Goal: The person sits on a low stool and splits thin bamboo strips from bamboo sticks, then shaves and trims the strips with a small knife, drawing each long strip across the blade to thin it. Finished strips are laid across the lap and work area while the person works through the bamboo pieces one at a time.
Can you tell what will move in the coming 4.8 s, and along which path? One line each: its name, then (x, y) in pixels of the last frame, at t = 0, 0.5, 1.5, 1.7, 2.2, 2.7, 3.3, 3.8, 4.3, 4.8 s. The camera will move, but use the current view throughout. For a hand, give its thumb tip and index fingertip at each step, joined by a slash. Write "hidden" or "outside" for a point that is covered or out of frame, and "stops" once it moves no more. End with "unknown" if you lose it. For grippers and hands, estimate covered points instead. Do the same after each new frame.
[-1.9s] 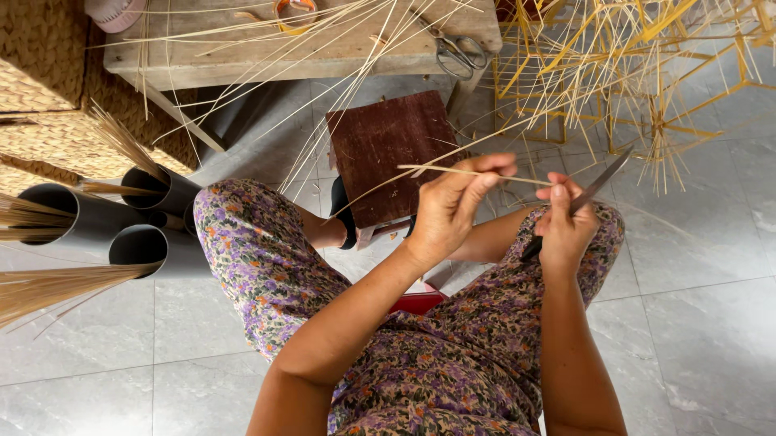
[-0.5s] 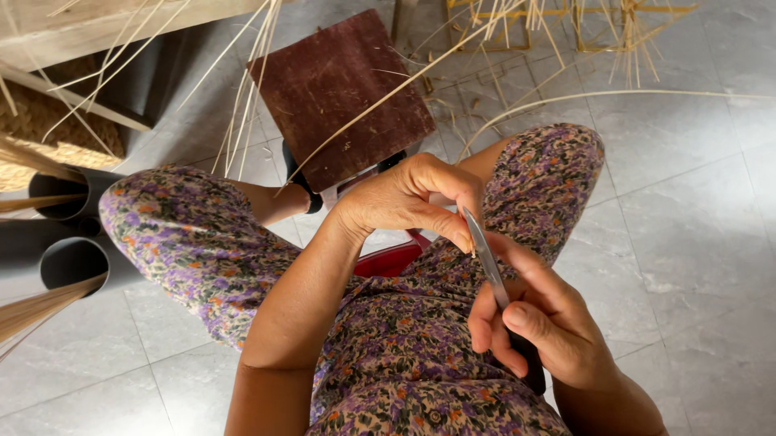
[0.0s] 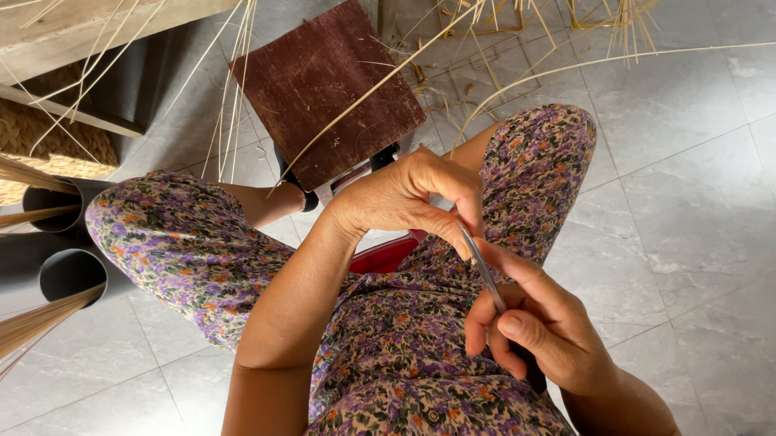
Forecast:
small black-handled knife: (502, 309) (515, 314) (524, 302) (521, 299) (515, 288) (517, 270) (497, 246) (459, 239) (452, 250) (455, 238)
long thin bamboo strip: (533, 76) (533, 79) (532, 81) (538, 83) (553, 78) (550, 85) (545, 88) (533, 95) (544, 94) (536, 89)
left hand: (468, 253)/(472, 237) (487, 262)/(486, 246) (502, 260)/(503, 246) (497, 257)/(510, 242) (488, 228)/(503, 218) (487, 224)/(493, 216) (463, 218)/(473, 206) (453, 246)/(440, 216) (423, 232)/(420, 240) (434, 235)/(431, 243)
right hand: (507, 311)/(483, 244) (522, 319)/(497, 258) (536, 305)/(524, 264) (535, 303)/(523, 260) (518, 293)/(507, 239) (526, 275)/(516, 239) (504, 246)/(493, 216) (461, 249)/(460, 218) (443, 256)/(457, 203) (448, 239)/(457, 202)

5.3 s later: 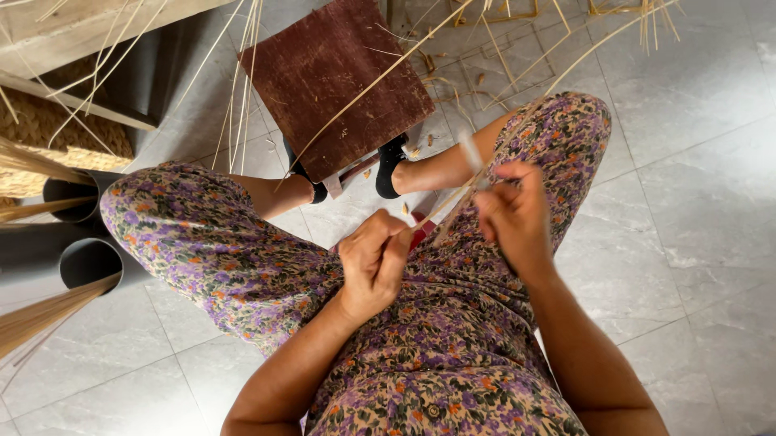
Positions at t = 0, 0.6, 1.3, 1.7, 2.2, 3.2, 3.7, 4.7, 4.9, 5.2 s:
small black-handled knife: (487, 188) (443, 210) (482, 185) (445, 204) (436, 210) (437, 218) (539, 179) (548, 175) (550, 180) (431, 232)
long thin bamboo strip: (552, 88) (530, 93) (501, 135) (485, 144) (492, 138) (487, 170) (453, 202) (451, 218) (452, 220) (448, 214)
left hand: (400, 233)/(403, 244) (382, 250)/(373, 214) (316, 283)/(328, 276) (299, 298)/(279, 242) (365, 264)/(375, 242) (363, 272)/(370, 251) (264, 308)/(279, 295) (335, 297)/(347, 283) (318, 311)/(331, 298) (396, 270)/(407, 253)
right hand: (479, 196)/(497, 171) (435, 210)/(433, 185) (467, 175)/(469, 161) (435, 193)/(438, 184) (426, 211)/(424, 197) (429, 217)/(430, 203) (529, 167)/(532, 161) (533, 167)/(531, 162) (538, 177)/(541, 169) (428, 237)/(427, 222)

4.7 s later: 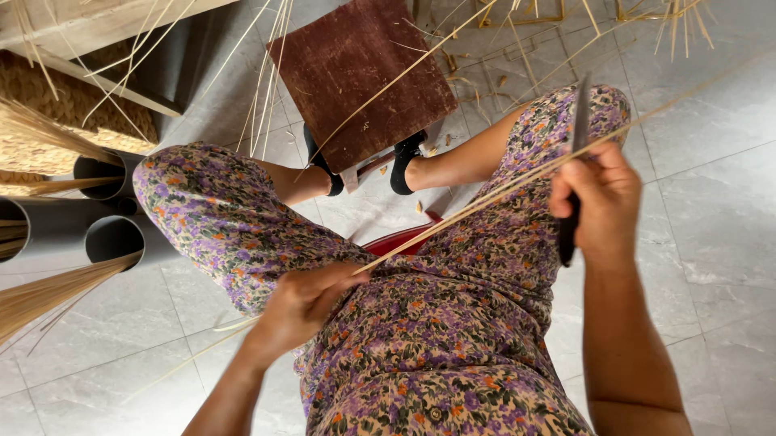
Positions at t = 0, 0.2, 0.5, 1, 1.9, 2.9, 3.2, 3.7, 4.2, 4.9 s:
small black-handled knife: (574, 170) (575, 175) (452, 221) (575, 173) (554, 177) (568, 174) (648, 156) (734, 159) (516, 198) (763, 164)
long thin bamboo strip: (473, 208) (473, 211) (471, 204) (469, 214) (434, 234) (394, 257) (369, 267) (323, 258) (385, 235) (451, 238)
thin split bamboo strip: hidden hidden hidden hidden hidden hidden hidden hidden (411, 204) (438, 242)
left hand: (353, 280)/(365, 267) (335, 294)/(347, 283) (415, 256)/(427, 241) (369, 278)/(379, 268) (373, 275)/(387, 272) (379, 271)/(392, 261) (353, 279)/(368, 272) (305, 278)/(320, 272) (378, 242)/(390, 244) (319, 288)/(330, 282)
right hand: (558, 162)/(557, 156) (563, 171)/(566, 164) (449, 226)/(448, 211) (562, 166)/(562, 159) (547, 168)/(545, 161) (557, 165)/(549, 158) (640, 139)/(635, 132) (739, 140)/(736, 140) (500, 187)/(479, 175) outside

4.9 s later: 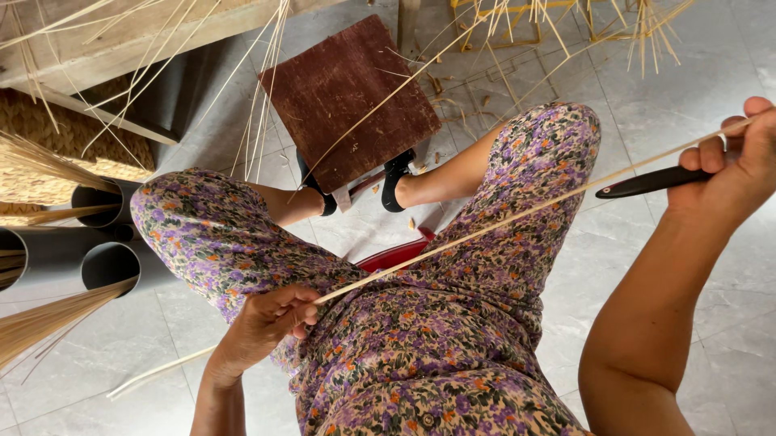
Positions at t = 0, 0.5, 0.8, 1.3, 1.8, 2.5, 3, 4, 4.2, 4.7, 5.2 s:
small black-handled knife: (721, 171) (496, 201) (606, 145) hidden hidden (555, 106) (685, 27) (480, 65) (470, 70) (466, 80) (463, 92)
long thin bamboo strip: (436, 251) (436, 213) (462, 207) (471, 293) (511, 165) (501, 124) (544, 101) (466, 50) (453, 58) (436, 78) (421, 69)
thin split bamboo strip: (424, 256) (425, 219) (452, 217) (467, 311) (495, 174) (482, 144) (521, 130) (458, 74) (445, 83) (435, 63) (439, 63)
left hand: (311, 305)/(322, 299) (401, 249)/(405, 240) (383, 270)/(387, 256) (311, 322)/(321, 309) (347, 265)/(358, 262) (430, 205)/(430, 186) (411, 219)/(422, 212) (389, 119)/(393, 121) (380, 113)/(382, 112) (361, 94)/(360, 92) (366, 104)/(370, 99)
right hand: (762, 117)/(736, 109) (480, 184)/(467, 183) (592, 120)/(579, 121) unknown

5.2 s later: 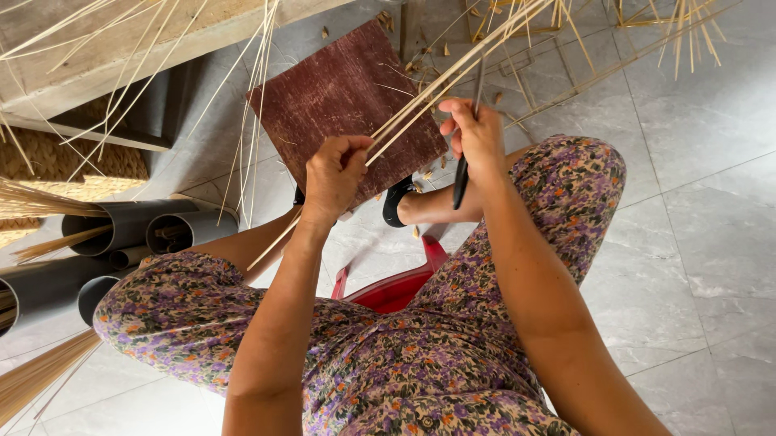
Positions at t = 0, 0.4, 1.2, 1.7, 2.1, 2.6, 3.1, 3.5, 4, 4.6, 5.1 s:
small black-handled knife: (472, 131) (540, 171) (567, 228) (460, 252) (455, 428) outside outside outside outside outside outside
long thin bamboo strip: (424, 108) (488, 172) (485, 280) (498, 228) (459, 296) (449, 271) (443, 262) (443, 255) (438, 260) stops
thin split bamboo strip: (446, 79) (411, 122) stops
left hand: (363, 150)/(367, 144) (380, 249)/(387, 235) outside/(351, 428) (357, 406)/(365, 384) (379, 395)/(394, 376) (397, 390)/(406, 373) (403, 397)/(416, 374) (402, 393)/(417, 372) (403, 409)/(423, 384) (408, 425)/(424, 399) (413, 433)/(434, 410)
right hand: (452, 104)/(442, 108) (525, 141)/(513, 141) (582, 187)/(566, 188) (444, 221)/(432, 241) outside/(428, 348) outside/(415, 366) outside/(425, 367) outside/(425, 371) outside/(427, 380) outside/(432, 391) outside/(443, 403)

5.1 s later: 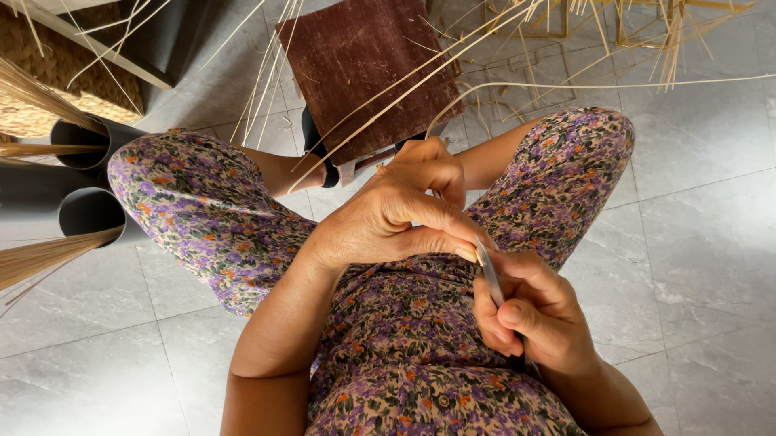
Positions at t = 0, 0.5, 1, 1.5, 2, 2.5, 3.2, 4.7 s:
small black-handled knife: (502, 308) (506, 306) (511, 307) (509, 313) (512, 311) (509, 300) (500, 286) (481, 265)
long thin bamboo strip: (515, 85) (516, 91) (528, 115) (510, 110) (509, 108) (505, 110) (510, 114) (550, 106)
left hand: (463, 269)/(487, 243) (474, 275)/(489, 247) (482, 279)/(490, 251) (478, 263)/(506, 238) (481, 258)/(515, 230) (486, 248)/(511, 227) (475, 235)/(494, 211) (464, 227)/(460, 216)
right hand: (510, 308)/(489, 253) (521, 308)/(498, 257) (527, 307)/(505, 257) (523, 319)/(500, 257) (522, 321)/(506, 257) (522, 307)/(508, 246) (514, 287)/(494, 228) (490, 264)/(481, 229)

